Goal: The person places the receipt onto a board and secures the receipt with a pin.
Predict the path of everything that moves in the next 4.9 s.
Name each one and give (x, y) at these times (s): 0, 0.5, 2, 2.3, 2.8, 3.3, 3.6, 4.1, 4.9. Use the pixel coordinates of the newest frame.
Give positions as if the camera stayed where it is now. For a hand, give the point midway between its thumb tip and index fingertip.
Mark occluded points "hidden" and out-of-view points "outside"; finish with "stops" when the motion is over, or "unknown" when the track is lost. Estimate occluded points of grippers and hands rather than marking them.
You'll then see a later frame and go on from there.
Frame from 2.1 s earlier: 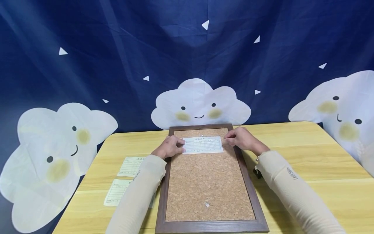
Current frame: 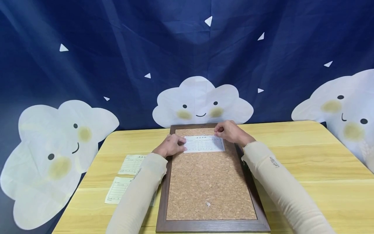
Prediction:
small metal push pin: (215, 133) (213, 132) (208, 132) (208, 132) (206, 131) (205, 131) stops
right hand: (214, 135) (213, 133) (209, 134) (209, 135) (207, 135) (205, 133) (205, 131) stops

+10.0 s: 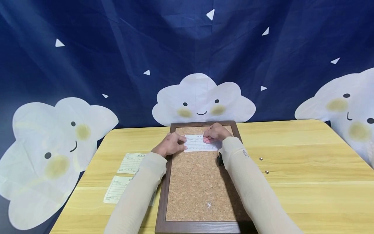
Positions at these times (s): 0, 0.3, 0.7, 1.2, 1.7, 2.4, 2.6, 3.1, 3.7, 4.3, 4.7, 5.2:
left hand: (186, 144) (186, 145) (186, 144) (186, 144) (186, 144) (185, 144) (185, 143) (184, 141) (183, 140) (181, 141) (178, 143) (173, 145)
right hand: (204, 136) (204, 136) (204, 136) (204, 137) (205, 137) (204, 136) (204, 136) (209, 133) (215, 131) (224, 136) (228, 139) (233, 141)

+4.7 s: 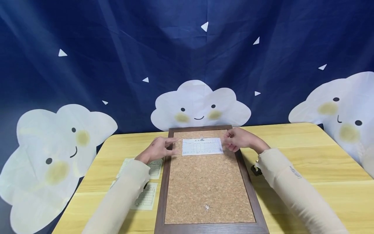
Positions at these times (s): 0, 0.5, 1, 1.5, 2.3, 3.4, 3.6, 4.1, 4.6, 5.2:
pale yellow paper receipt: (152, 170) (152, 170) (152, 170) (152, 170) (152, 170) (152, 170) (152, 170) (152, 170) (152, 170) (145, 162)
left hand: (176, 147) (171, 148) (166, 153) (161, 155) (157, 158) (142, 160) (139, 159) (131, 159) (125, 161) (125, 164)
right hand: (224, 142) (229, 144) (241, 153) (241, 162) (243, 169) stops

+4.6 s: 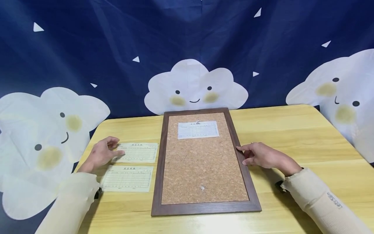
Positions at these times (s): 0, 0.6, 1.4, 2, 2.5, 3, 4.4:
pale yellow paper receipt: (135, 153) (135, 153) (135, 151) (133, 150) (132, 146) (131, 142) (152, 146)
left hand: (119, 147) (119, 150) (119, 150) (118, 150) (115, 142) (114, 139) (135, 140)

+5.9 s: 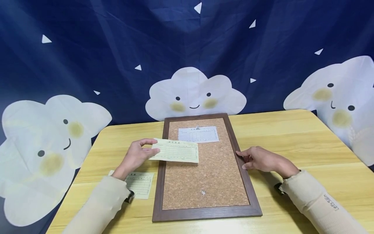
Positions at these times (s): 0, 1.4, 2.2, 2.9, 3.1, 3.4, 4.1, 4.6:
pale yellow paper receipt: (175, 151) (189, 153) (195, 153) (199, 157) stops
left hand: (157, 147) (171, 150) (178, 151) (181, 155) stops

